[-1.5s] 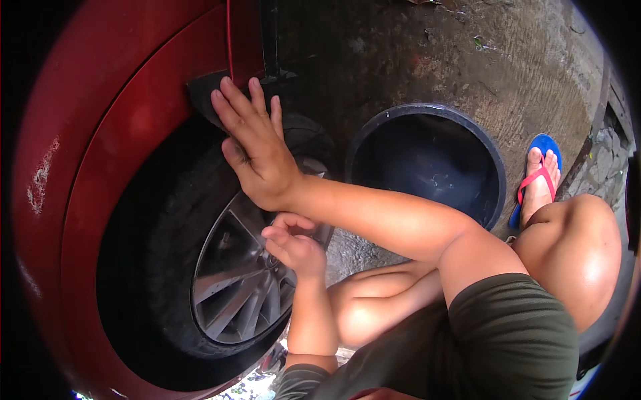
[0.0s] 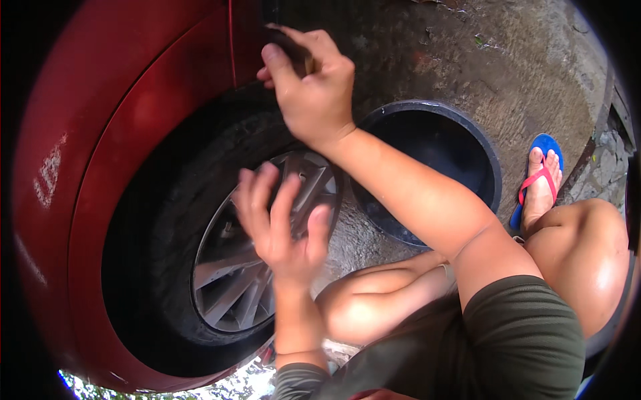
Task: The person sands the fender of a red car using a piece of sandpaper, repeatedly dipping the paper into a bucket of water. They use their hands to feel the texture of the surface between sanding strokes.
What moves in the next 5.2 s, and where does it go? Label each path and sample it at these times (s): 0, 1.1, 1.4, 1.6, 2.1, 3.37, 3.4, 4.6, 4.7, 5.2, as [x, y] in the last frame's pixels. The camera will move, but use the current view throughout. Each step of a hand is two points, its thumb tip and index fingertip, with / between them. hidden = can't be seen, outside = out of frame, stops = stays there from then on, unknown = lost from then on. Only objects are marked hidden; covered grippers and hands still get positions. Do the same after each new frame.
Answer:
dark sandpaper piece: [290, 50] [247, 36] [218, 93] [206, 92] [235, 61] [161, 119] [155, 115] [186, 54] [165, 109] [189, 71]
left hand: [317, 203]/[294, 176] [231, 180]/[185, 122] [309, 260]/[255, 223] [331, 267]/[302, 234] [310, 244]/[301, 218] [287, 261]/[298, 232] [282, 268]/[295, 237] [280, 269]/[302, 239] [282, 274]/[301, 243] [275, 278]/[301, 247]
right hand: [272, 53]/[276, 42] [260, 64]/[264, 26] [212, 147]/[212, 84] [204, 152]/[206, 88] [234, 76]/[226, 50] [179, 168]/[170, 99] [171, 161]/[163, 91] [182, 134]/[178, 66] [176, 165]/[166, 98] [187, 134]/[195, 63]

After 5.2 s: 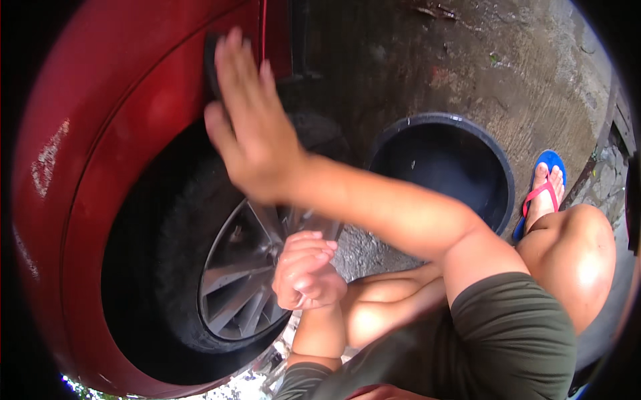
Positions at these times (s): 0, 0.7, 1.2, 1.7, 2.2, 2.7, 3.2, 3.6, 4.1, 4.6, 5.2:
dark sandpaper piece: [215, 62] [223, 54] [186, 106] [175, 125] [168, 140] [187, 130] [178, 127] [216, 96] [269, 45] [324, 8] [328, 50]
left hand: [299, 288]/[322, 255] [303, 277]/[324, 246] [295, 300]/[322, 264] [312, 308]/[329, 267] [298, 312]/[322, 267] [300, 302]/[322, 263] [300, 300]/[319, 260] [301, 299]/[322, 259] [312, 232]/[282, 234] [288, 129]/[255, 64] [441, 189]/[430, 179]
right hand: [207, 130]/[222, 54] [221, 102]/[232, 32] [202, 155]/[209, 74] [205, 175]/[211, 93] [204, 198]/[188, 123] [215, 181]/[192, 122] [204, 194]/[192, 118] [221, 157]/[227, 86] [260, 63]/[259, 20] [318, 2]/outside [322, 51]/[300, 41]

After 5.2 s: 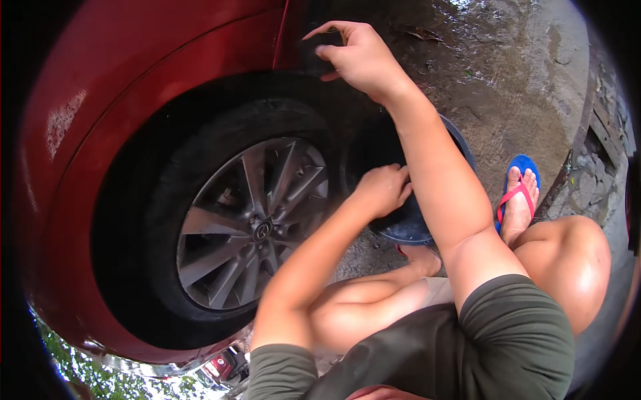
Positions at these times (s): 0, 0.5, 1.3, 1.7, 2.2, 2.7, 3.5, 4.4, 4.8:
dark sandpaper piece: [320, 53] [333, 28] [239, 73] [245, 40] [228, 43] [231, 71] [242, 53] [245, 34] [217, 81]
left hand: [411, 184]/[402, 176] [264, 92]/[270, 67] [259, 182]/[229, 146] [267, 201]/[261, 187] [241, 208]/[257, 192] [235, 209]/[262, 197] [247, 200]/[274, 194] [239, 200]/[274, 193] [238, 198]/[271, 192]
right hand: [316, 53]/[302, 45] [336, 19]/[327, 8] [237, 98]/[239, 56] [220, 76]/[243, 28] [212, 80]/[234, 27] [219, 98]/[228, 51] [213, 95]/[229, 42] [227, 74]/[250, 29] [216, 114]/[235, 59]

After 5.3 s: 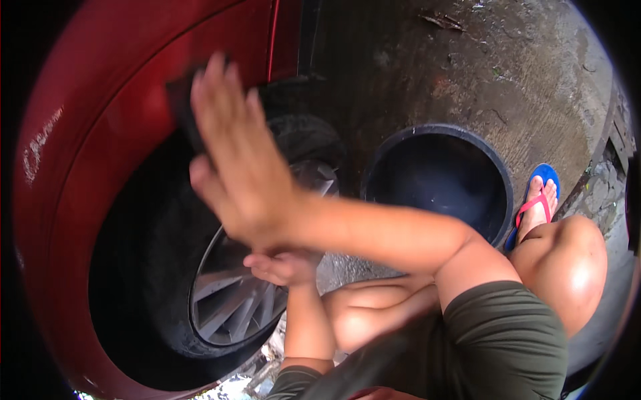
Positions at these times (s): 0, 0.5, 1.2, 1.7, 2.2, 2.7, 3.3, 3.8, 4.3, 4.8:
dark sandpaper piece: [187, 102] [179, 106] [248, 22] [258, 10] [246, 35] [215, 60] [257, 7] [252, 8] [196, 61] [188, 58]
left hand: [231, 264]/[270, 218] [249, 262]/[273, 216] [245, 273]/[294, 229] [245, 286]/[290, 228] [244, 283]/[289, 229] [235, 281]/[284, 226] [231, 285]/[277, 221] [241, 287]/[293, 231] [239, 286]/[276, 213] [248, 328]/[283, 272]
right hand: [198, 152]/[211, 67] [194, 180]/[196, 86] [224, 110]/[249, 33] [241, 90]/[264, 20] [228, 74]/[261, 3] [214, 106]/[240, 28] [215, 78]/[250, 10] [216, 74]/[250, 8] [191, 136]/[215, 38] [184, 150]/[204, 46]

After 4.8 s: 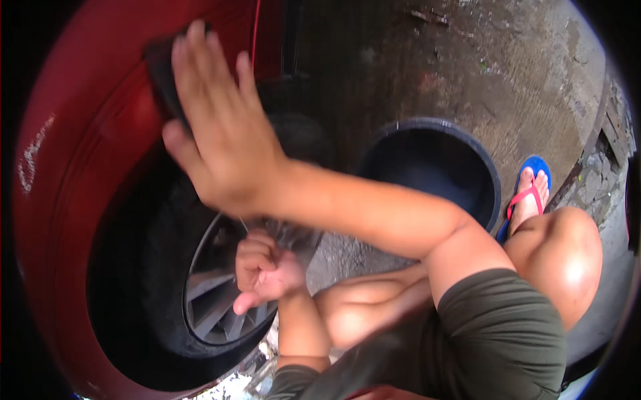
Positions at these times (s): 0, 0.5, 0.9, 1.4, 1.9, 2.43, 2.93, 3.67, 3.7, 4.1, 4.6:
dark sandpaper piece: [170, 72] [202, 63] [182, 115] [209, 96] [220, 83] [222, 65] [211, 53] [225, 23] [200, 48] [161, 100] [176, 139]
left hand: [239, 324]/[271, 269] [258, 329]/[278, 268] [259, 322]/[281, 264] [268, 336]/[279, 271] [263, 342]/[276, 274] [259, 329]/[277, 267] [247, 327]/[275, 265] [243, 331]/[270, 265] [245, 333]/[270, 268] [245, 324]/[270, 264] [240, 335]/[261, 276]
right hand: [171, 157]/[185, 60] [190, 130]/[211, 47] [190, 162]/[204, 82] [211, 147]/[222, 74] [216, 137]/[232, 68] [221, 126]/[235, 58] [192, 111]/[220, 36] [182, 119]/[209, 35] [174, 135]/[195, 47] [173, 149]/[187, 58] [191, 167]/[210, 88]

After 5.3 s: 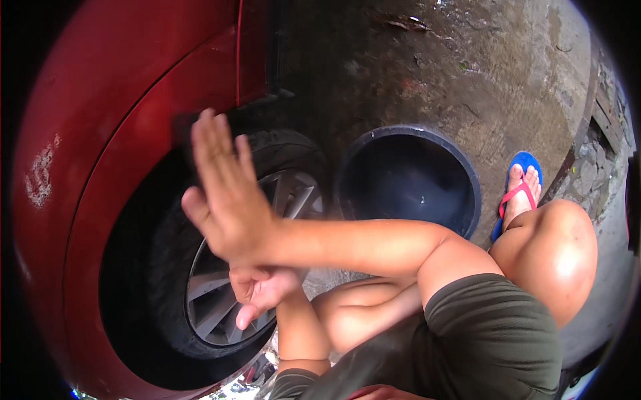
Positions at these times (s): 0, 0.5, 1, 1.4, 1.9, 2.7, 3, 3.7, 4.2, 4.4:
dark sandpaper piece: [190, 140] [217, 60] [256, 49] outside outside outside outside [190, 142] [179, 155] [177, 119]
left hand: [243, 330]/[261, 275] [251, 335]/[268, 277] [284, 194]/[247, 159] [244, 122]/[229, 53] [401, 155]/[410, 165] [259, 98]/[242, 28] [241, 150]/[227, 79] [282, 276]/[242, 252] [255, 276]/[237, 252] [250, 292]/[233, 265]
right hand: [189, 194]/[208, 120] [208, 126]/[226, 68] [248, 79]/[266, 19] outside outside outside outside [202, 184]/[197, 120] [192, 177]/[189, 112] [188, 171]/[183, 103]

